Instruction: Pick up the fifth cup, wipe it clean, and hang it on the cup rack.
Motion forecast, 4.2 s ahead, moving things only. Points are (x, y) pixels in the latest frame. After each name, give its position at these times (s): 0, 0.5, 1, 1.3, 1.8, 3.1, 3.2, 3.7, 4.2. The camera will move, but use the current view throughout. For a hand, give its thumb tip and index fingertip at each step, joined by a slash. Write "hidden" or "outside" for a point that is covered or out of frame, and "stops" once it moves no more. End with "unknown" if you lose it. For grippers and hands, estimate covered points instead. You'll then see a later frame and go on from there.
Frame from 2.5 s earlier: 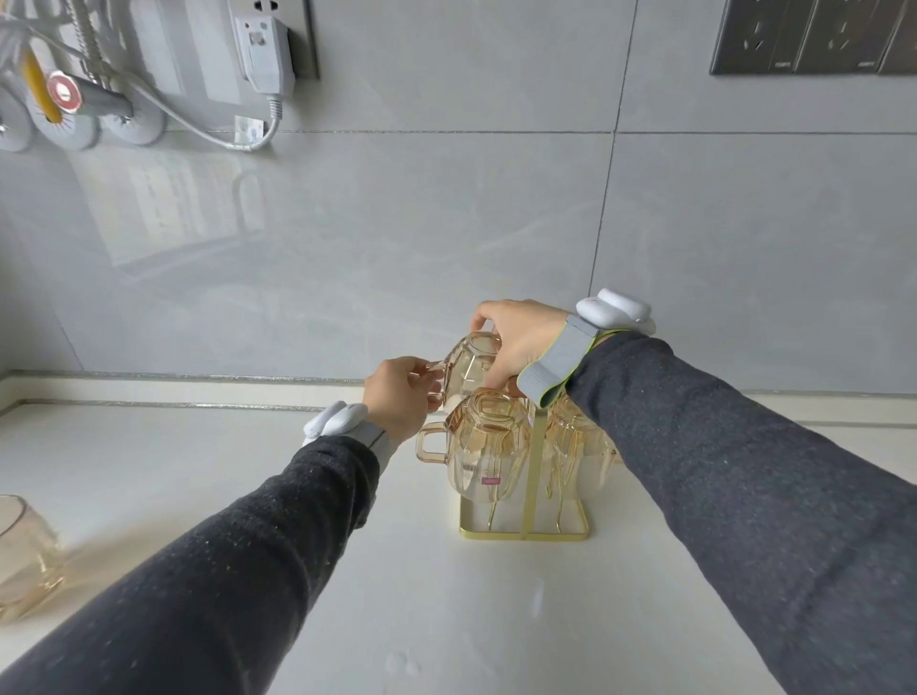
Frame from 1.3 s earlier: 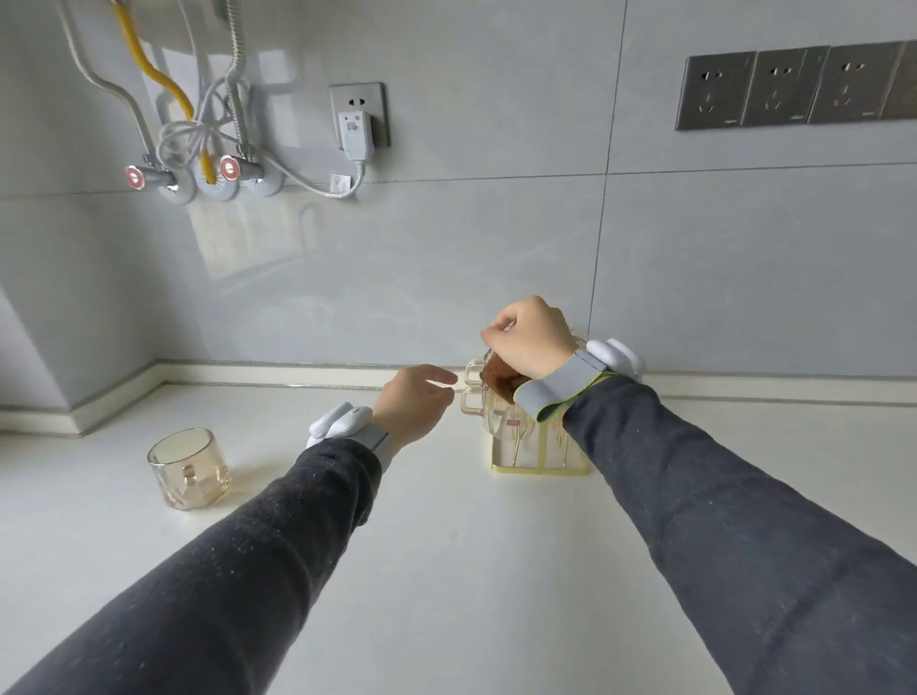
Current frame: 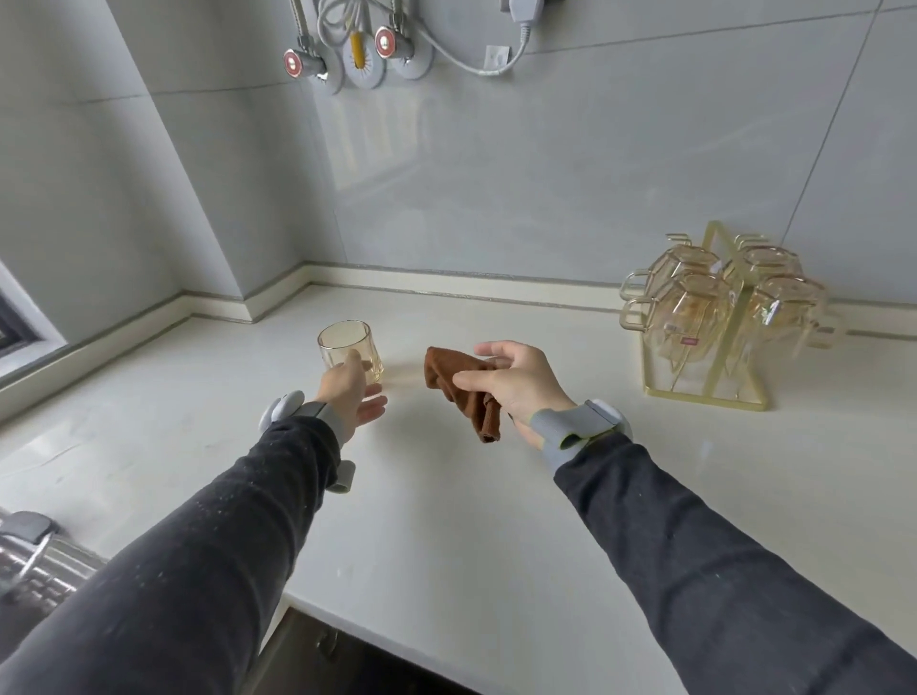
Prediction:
amber glass mug: (351, 353) (376, 354) (555, 369) (673, 416) (741, 432) (661, 436) (660, 432) (670, 426) (658, 417)
brown cloth: (463, 387) (523, 379) (682, 392) (818, 427) (802, 465) (698, 444) (677, 436) (655, 434) (652, 415)
left hand: (353, 361)/(375, 373) (375, 369)/(389, 385) (540, 390)/(545, 427) (652, 438)/(659, 488) (742, 467)/(702, 506) (662, 410)/(704, 458) (663, 408)/(702, 453) (666, 397)/(694, 447) (644, 391)/(678, 441)
right hand: (453, 386)/(472, 355) (526, 348)/(531, 353) (683, 377)/(704, 342) (822, 411)/(857, 387) (811, 447)/(803, 436) (698, 469)/(661, 450) (700, 469)/(656, 452) (680, 438)/(647, 426) (678, 439)/(650, 432)

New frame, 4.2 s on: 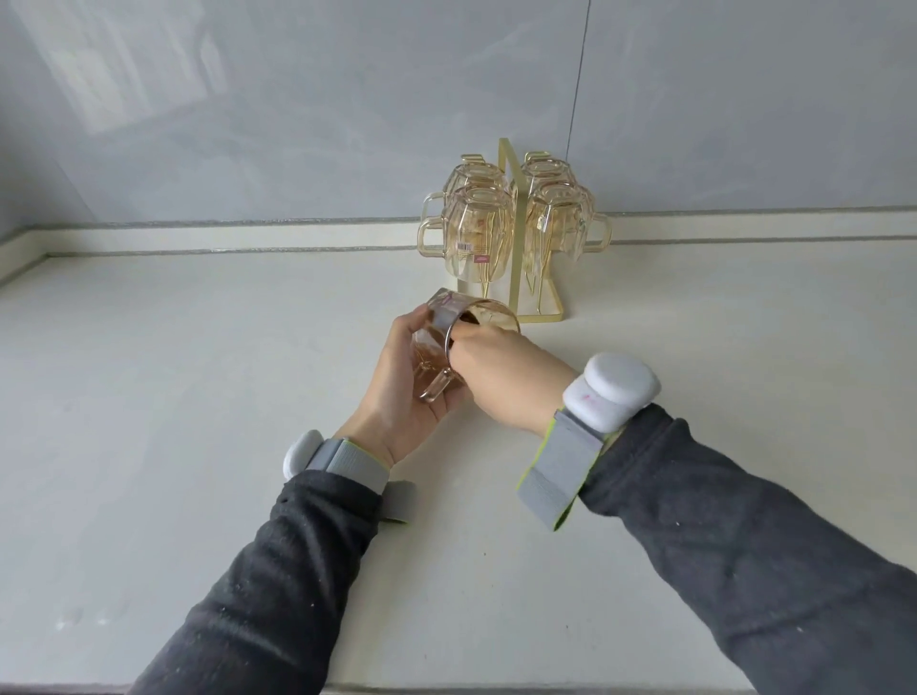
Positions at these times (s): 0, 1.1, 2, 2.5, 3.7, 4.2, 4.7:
amber glass mug: (456, 340) (455, 332) (482, 327) (445, 318) (468, 323) (464, 319) (456, 319)
brown cloth: (447, 338) (446, 337) (494, 333) (501, 343) (478, 329) (474, 329) (489, 343)
left hand: (433, 313)/(460, 357) (432, 308)/(469, 328) (499, 348)/(476, 305) (471, 331)/(423, 282) (478, 361)/(453, 287) (469, 353)/(450, 286) (468, 355)/(440, 287)
right hand: (472, 357)/(450, 357) (456, 351)/(415, 350) (499, 332)/(482, 291) (507, 335)/(484, 314) (487, 355)/(456, 306) (470, 333)/(460, 306) (477, 344)/(462, 317)

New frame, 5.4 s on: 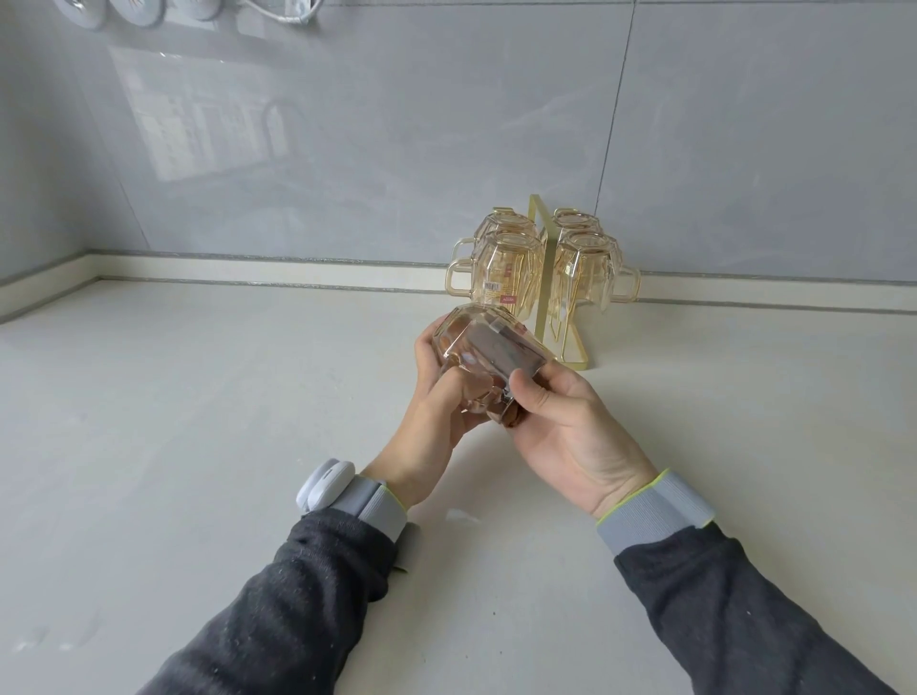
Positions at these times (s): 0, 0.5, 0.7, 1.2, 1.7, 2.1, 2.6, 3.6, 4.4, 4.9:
brown cloth: (497, 367) (505, 374) (503, 365) (510, 371) (500, 365) (498, 363) (521, 387) (498, 365) (520, 390) (505, 372)
left hand: (488, 385)/(477, 326) (480, 401)/(466, 323) (485, 404)/(473, 314) (512, 358)/(494, 332) (507, 365)/(484, 329) (498, 367)/(483, 340) (485, 361)/(463, 326) (485, 372)/(485, 346) (474, 361)/(458, 340) (482, 366)/(476, 346)
right hand: (501, 368)/(478, 340) (493, 385)/(478, 352) (498, 392)/(475, 344) (491, 400)/(480, 341) (503, 384)/(480, 333) (509, 379)/(483, 333) stops

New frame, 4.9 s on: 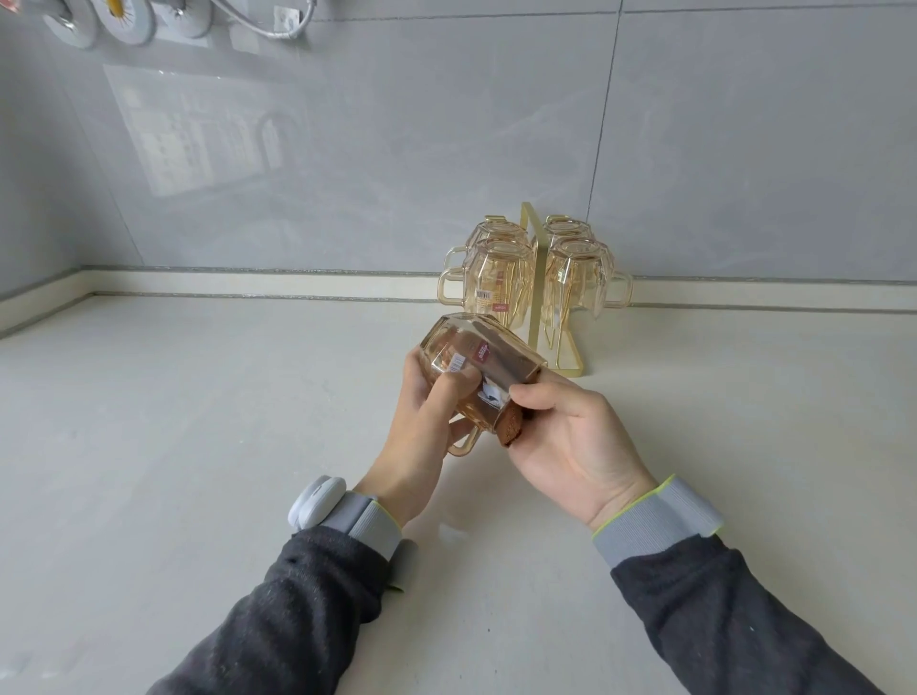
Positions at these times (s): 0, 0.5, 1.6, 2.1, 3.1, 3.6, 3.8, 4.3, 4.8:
amber glass mug: (477, 368) (483, 372) (489, 364) (478, 357) (487, 363) (470, 358) (469, 358) (481, 367) (501, 361)
brown cloth: (496, 381) (496, 380) (490, 369) (493, 373) (490, 372) (505, 389) (510, 395) (489, 375) (507, 371)
left hand: (473, 376)/(468, 355) (482, 379)/(458, 341) (486, 378)/(482, 350) (478, 369)/(473, 350) (488, 380)/(480, 349) (477, 371)/(451, 335) (476, 370)/(448, 331) (488, 379)/(475, 350) (498, 373)/(481, 353)

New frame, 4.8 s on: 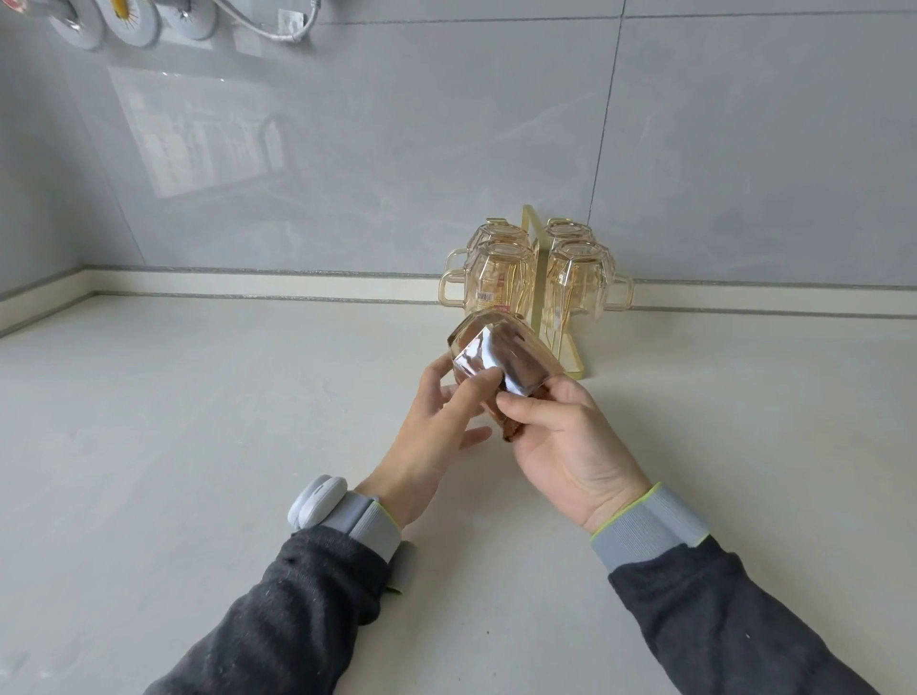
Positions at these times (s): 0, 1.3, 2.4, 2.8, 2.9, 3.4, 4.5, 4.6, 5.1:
amber glass mug: (502, 363) (484, 365) (465, 358) (484, 367) (483, 366) (446, 346) (479, 376) stops
brown cloth: (507, 373) (491, 372) (499, 385) (489, 374) (488, 373) (507, 383) (490, 391) (487, 390) (488, 381)
left hand: (499, 374)/(482, 355) (478, 374)/(483, 357) (466, 364)/(466, 351) (486, 375)/(484, 358) (485, 374)/(482, 361) (450, 354)/(443, 339) (492, 370)/(486, 364) (494, 373)/(482, 365) (494, 395)/(476, 352)
right hand: (489, 403)/(479, 344) (494, 399)/(471, 341) (499, 369)/(471, 336) (502, 376)/(473, 338) (504, 373)/(474, 336) (526, 360)/(494, 340) (499, 428)/(462, 347) (490, 425)/(465, 348) (491, 387)/(473, 360)

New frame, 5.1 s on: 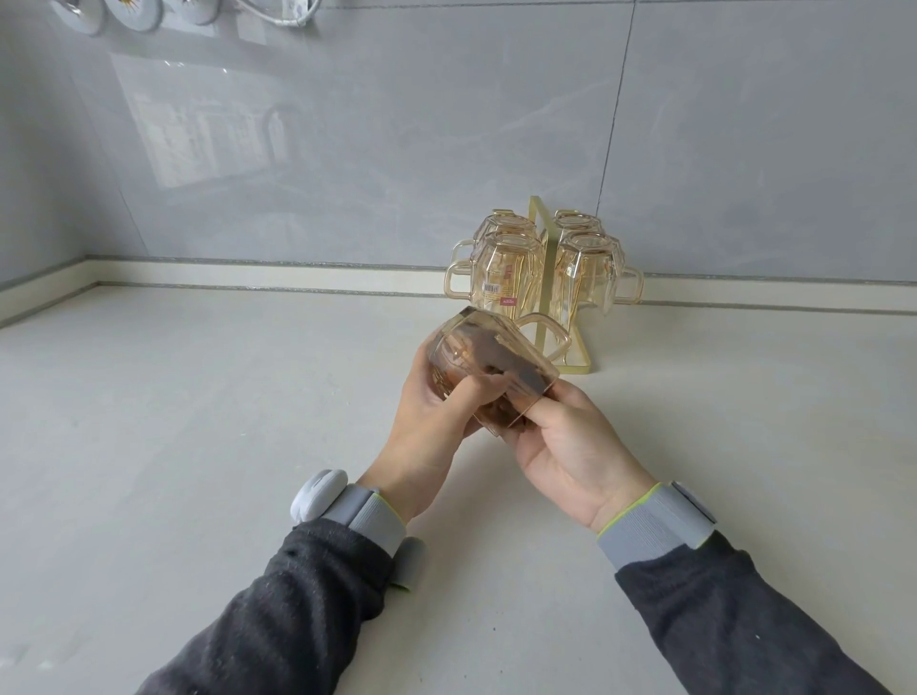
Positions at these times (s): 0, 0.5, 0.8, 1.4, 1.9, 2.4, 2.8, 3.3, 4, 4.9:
amber glass mug: (490, 365) (485, 359) (480, 359) (468, 355) (483, 362) (480, 357) (468, 355) (485, 361) stops
brown cloth: (496, 374) (495, 369) (492, 369) (518, 391) (494, 370) (500, 371) (514, 394) (497, 369) stops
left hand: (503, 388)/(483, 345) (490, 384)/(482, 338) (487, 380)/(484, 341) (485, 372)/(449, 324) (497, 384)/(482, 342) (486, 378)/(476, 343) (486, 375)/(455, 330) (500, 387)/(466, 331) (504, 370)/(492, 356) (480, 377)/(487, 373)
right hand: (499, 380)/(481, 353) (527, 374)/(480, 341) (526, 345)/(477, 336) (530, 349)/(495, 351) (514, 354)/(471, 332) (505, 366)/(474, 339) (509, 371)/(484, 351) (510, 376)/(479, 334) (490, 409)/(477, 346) (495, 378)/(473, 338)

